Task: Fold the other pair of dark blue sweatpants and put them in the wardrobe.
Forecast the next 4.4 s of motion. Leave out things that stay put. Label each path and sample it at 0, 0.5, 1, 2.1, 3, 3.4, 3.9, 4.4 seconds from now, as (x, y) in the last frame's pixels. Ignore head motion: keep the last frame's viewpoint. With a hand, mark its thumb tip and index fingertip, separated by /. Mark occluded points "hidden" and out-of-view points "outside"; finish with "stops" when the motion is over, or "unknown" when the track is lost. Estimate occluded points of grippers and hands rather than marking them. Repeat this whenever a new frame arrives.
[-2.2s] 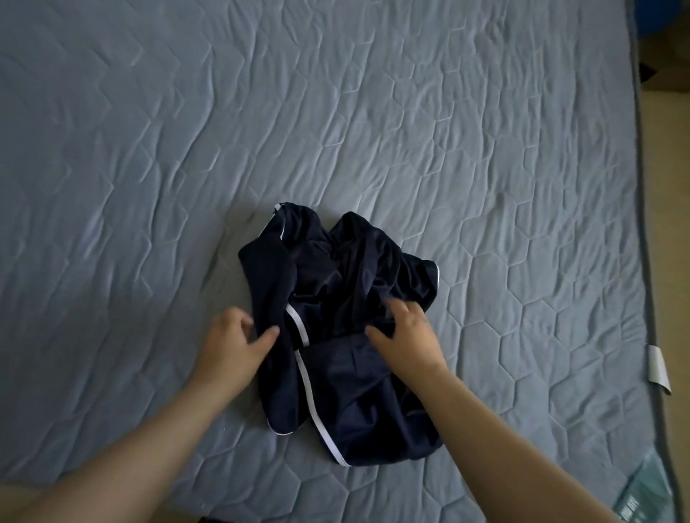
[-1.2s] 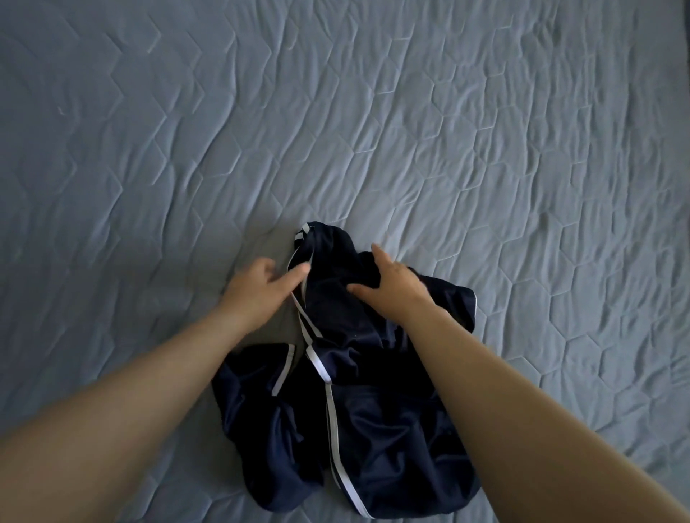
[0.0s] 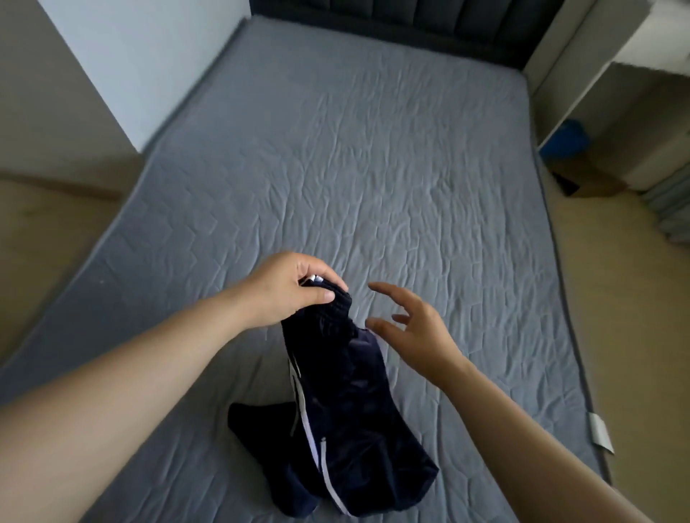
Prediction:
right hand: (367, 319)/(367, 282) outside unknown

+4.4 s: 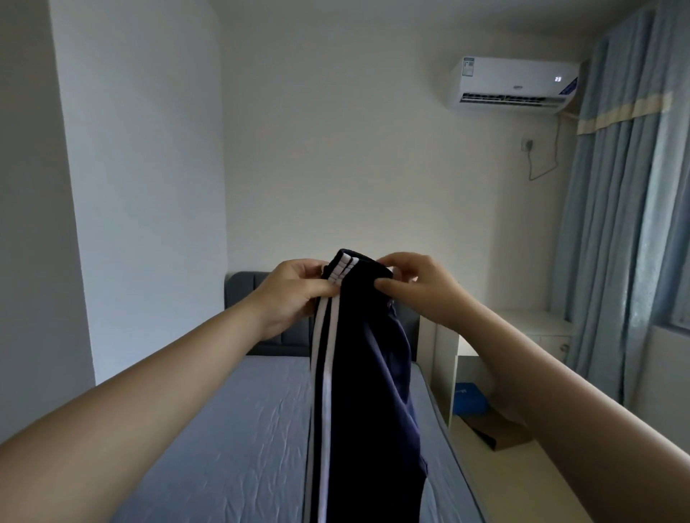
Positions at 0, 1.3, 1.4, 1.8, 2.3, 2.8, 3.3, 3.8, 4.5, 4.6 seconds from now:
dark blue sweatpants with white stripes: (364, 399) (363, 392) (359, 394) (330, 422) (318, 400) (310, 421) (304, 426) (342, 452) outside outside
left hand: (339, 290)/(352, 277) (357, 283)/(338, 299) (352, 306)/(332, 292) (334, 296)/(336, 299) (303, 256)/(306, 258) (286, 267)/(275, 272) (294, 274)/(284, 279) (275, 319)/(252, 325) (584, 391)/(556, 399) (609, 407)/(585, 417)
right hand: (378, 281)/(371, 271) (360, 276)/(363, 260) (355, 275)/(358, 256) (372, 325)/(371, 333) (330, 407)/(323, 439) (321, 416)/(313, 434) (339, 403)/(308, 441) (399, 398)/(399, 392) outside outside

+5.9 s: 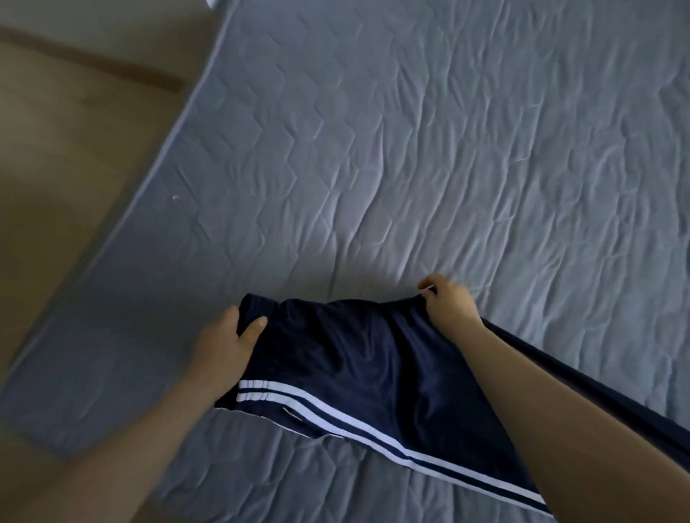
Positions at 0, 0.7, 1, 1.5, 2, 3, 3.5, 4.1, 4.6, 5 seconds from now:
dark blue sweatpants with white stripes: (442, 404) (392, 389) (423, 388) (450, 391) (524, 407) (536, 411) (530, 423) (501, 415) (540, 424) (546, 414)
left hand: (263, 315)/(241, 338) (225, 307)/(209, 287) (366, 334)/(359, 312) (596, 427)/(587, 410) (616, 420)/(616, 394) (659, 492)/(643, 436) (614, 498)/(609, 478) outside (630, 472)/(612, 436) (632, 399)/(631, 405)
right hand: (429, 289)/(421, 288) (381, 304)/(395, 285) (502, 378)/(511, 361) outside outside outside outside outside outside outside

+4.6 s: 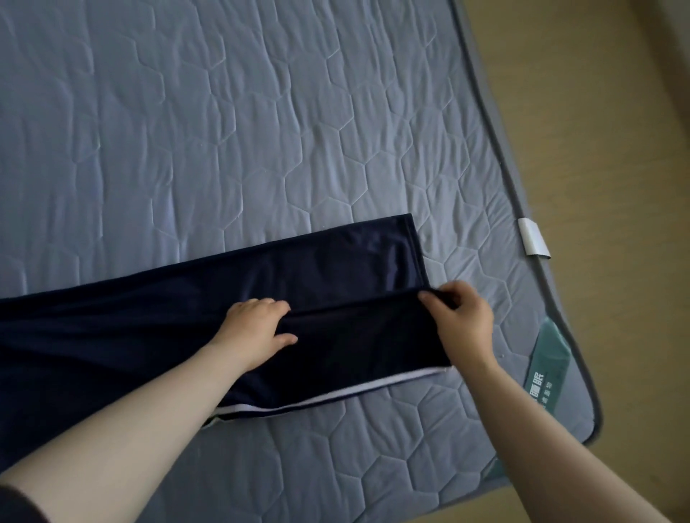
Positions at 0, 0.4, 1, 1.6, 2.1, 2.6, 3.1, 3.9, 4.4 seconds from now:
dark blue sweatpants with white stripes: (167, 350) (188, 333) (218, 328) (195, 319) (185, 338) (118, 352) (47, 393) (6, 395) outside
left hand: (300, 332)/(291, 307) (282, 267)/(284, 272) (278, 236)/(276, 238) (286, 251)/(280, 236) (312, 308)/(295, 262) (121, 379)/(114, 344) outside outside outside
right hand: (423, 293)/(435, 303) (407, 245)/(414, 260) (431, 236)/(435, 249) (412, 256)/(424, 274) (411, 271)/(436, 253) (200, 337)/(204, 318) (25, 324)/(35, 302) outside outside

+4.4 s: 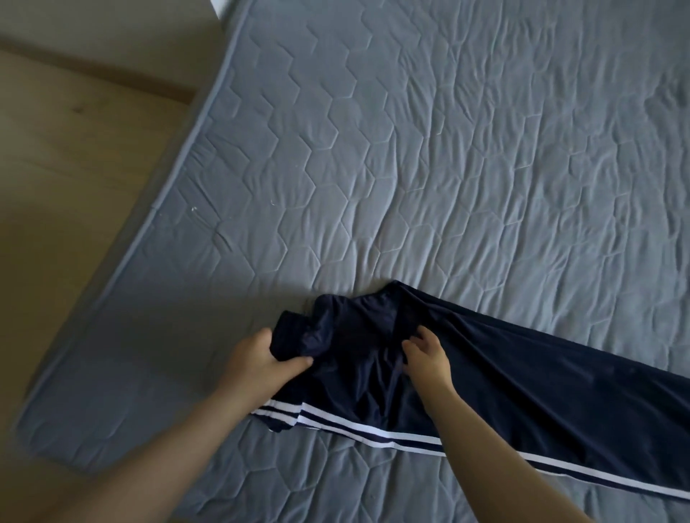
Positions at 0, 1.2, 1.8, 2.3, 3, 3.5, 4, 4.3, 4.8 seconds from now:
dark blue sweatpants with white stripes: (469, 388) (600, 414) (598, 419) (622, 424) (681, 443) (524, 389) (497, 386) (484, 383) (482, 385)
left hand: (309, 360)/(290, 351) (506, 414)/(494, 390) (661, 454)/(665, 455) outside (667, 446)/(674, 446) (433, 384)/(441, 394) (489, 385)/(466, 388) (431, 369)/(427, 392) (403, 363)/(390, 369)
right hand: (404, 342)/(417, 325) (553, 395)/(553, 394) outside outside outside (510, 403)/(505, 381) (577, 416)/(561, 397) (580, 418)/(565, 401) (551, 407)/(579, 408)

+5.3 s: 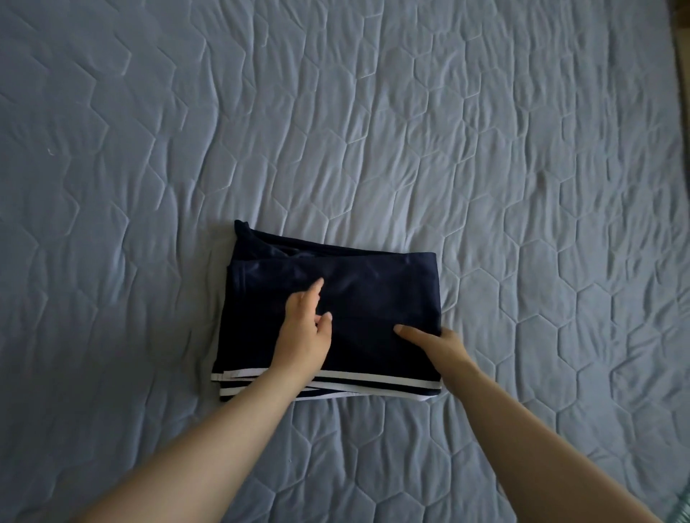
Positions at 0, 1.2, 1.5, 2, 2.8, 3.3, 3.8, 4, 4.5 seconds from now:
dark blue sweatpants with white stripes: (332, 321) (333, 320) (332, 326) (329, 320) (289, 283) hidden hidden hidden hidden
left hand: (329, 311)/(323, 275) (258, 303)/(264, 308) (298, 310)/(288, 322) (291, 304)/(282, 311) (92, 244)/(127, 241) unknown
right hand: (394, 328)/(411, 327) (303, 333)/(334, 284) (369, 333)/(388, 313) (358, 327)/(375, 323) (386, 255)/(406, 235) unknown

